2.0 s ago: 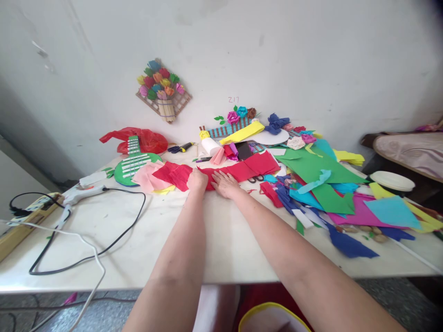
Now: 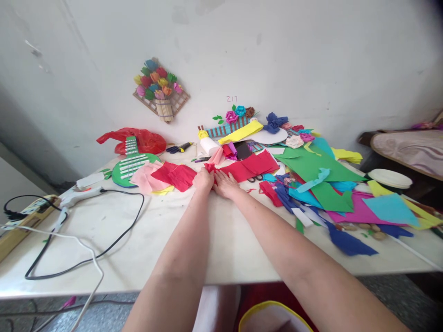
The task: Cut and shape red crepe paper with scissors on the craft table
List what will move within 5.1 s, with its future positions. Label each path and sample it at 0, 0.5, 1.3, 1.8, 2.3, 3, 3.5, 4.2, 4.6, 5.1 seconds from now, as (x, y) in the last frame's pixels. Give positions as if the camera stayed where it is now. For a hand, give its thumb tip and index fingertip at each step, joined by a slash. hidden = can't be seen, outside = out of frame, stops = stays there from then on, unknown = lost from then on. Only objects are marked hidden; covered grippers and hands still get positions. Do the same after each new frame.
black-handled scissors: (253, 178) (253, 178) hidden hidden hidden hidden (254, 177) (259, 175) (252, 164) (248, 167)
right hand: (211, 183)/(214, 174) (212, 183)/(214, 174) (230, 168)/(231, 169) unknown

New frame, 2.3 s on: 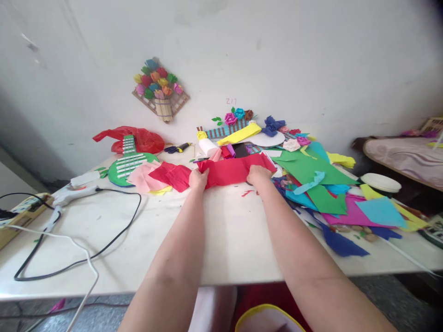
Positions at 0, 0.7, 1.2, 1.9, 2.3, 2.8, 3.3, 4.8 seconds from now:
red crepe paper strip: (226, 172) (223, 172) (221, 172) (221, 172) (218, 170) (218, 172) (216, 170) (211, 167)
black-handled scissors: hidden hidden (251, 179) (256, 177) (250, 166) (246, 168) (238, 178) (227, 177)
left hand: (208, 169)/(205, 172) (205, 169)/(203, 171) (206, 170)/(203, 172) (205, 170)/(202, 172) (205, 170)/(202, 172) (204, 169)/(201, 171) (206, 166)/(202, 169) (201, 162)/(199, 162)
right hand: (251, 175)/(251, 171) (249, 175)/(251, 167) (243, 180)/(249, 182) (247, 180)/(253, 182) (245, 165)/(252, 174) (236, 164)/(241, 171) (235, 176)/(235, 185) (225, 173)/(225, 186)

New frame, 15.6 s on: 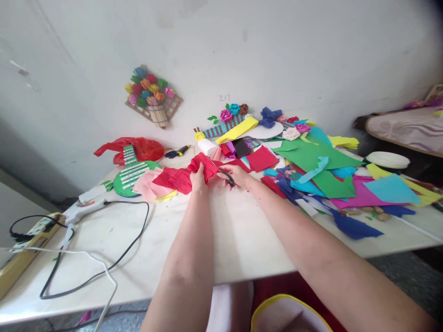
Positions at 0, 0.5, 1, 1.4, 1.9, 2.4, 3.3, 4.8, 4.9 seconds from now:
black-handled scissors: (223, 172) (225, 173) (225, 172) (225, 172) (225, 172) (225, 170) (224, 168) (240, 162) (236, 160)
right hand: (217, 174)/(217, 171) (222, 168)/(225, 177) stops

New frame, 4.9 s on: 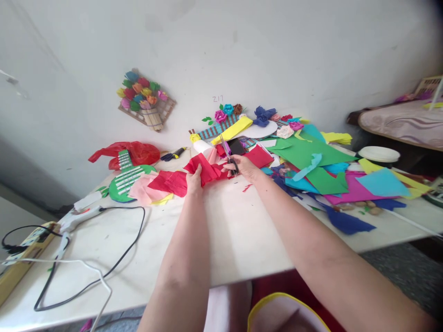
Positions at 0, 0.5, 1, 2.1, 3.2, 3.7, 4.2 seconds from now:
black-handled scissors: (230, 160) (224, 166) (222, 164) (220, 168) stops
left hand: (201, 165)/(200, 164) (206, 164)/(205, 163) (208, 166)/(206, 164) (207, 172)/(205, 168) (208, 168)/(208, 165) stops
right hand: (225, 165)/(225, 162) (215, 172)/(219, 165) (217, 172)/(219, 164) (218, 177)/(216, 169) (218, 176)/(215, 170) unknown

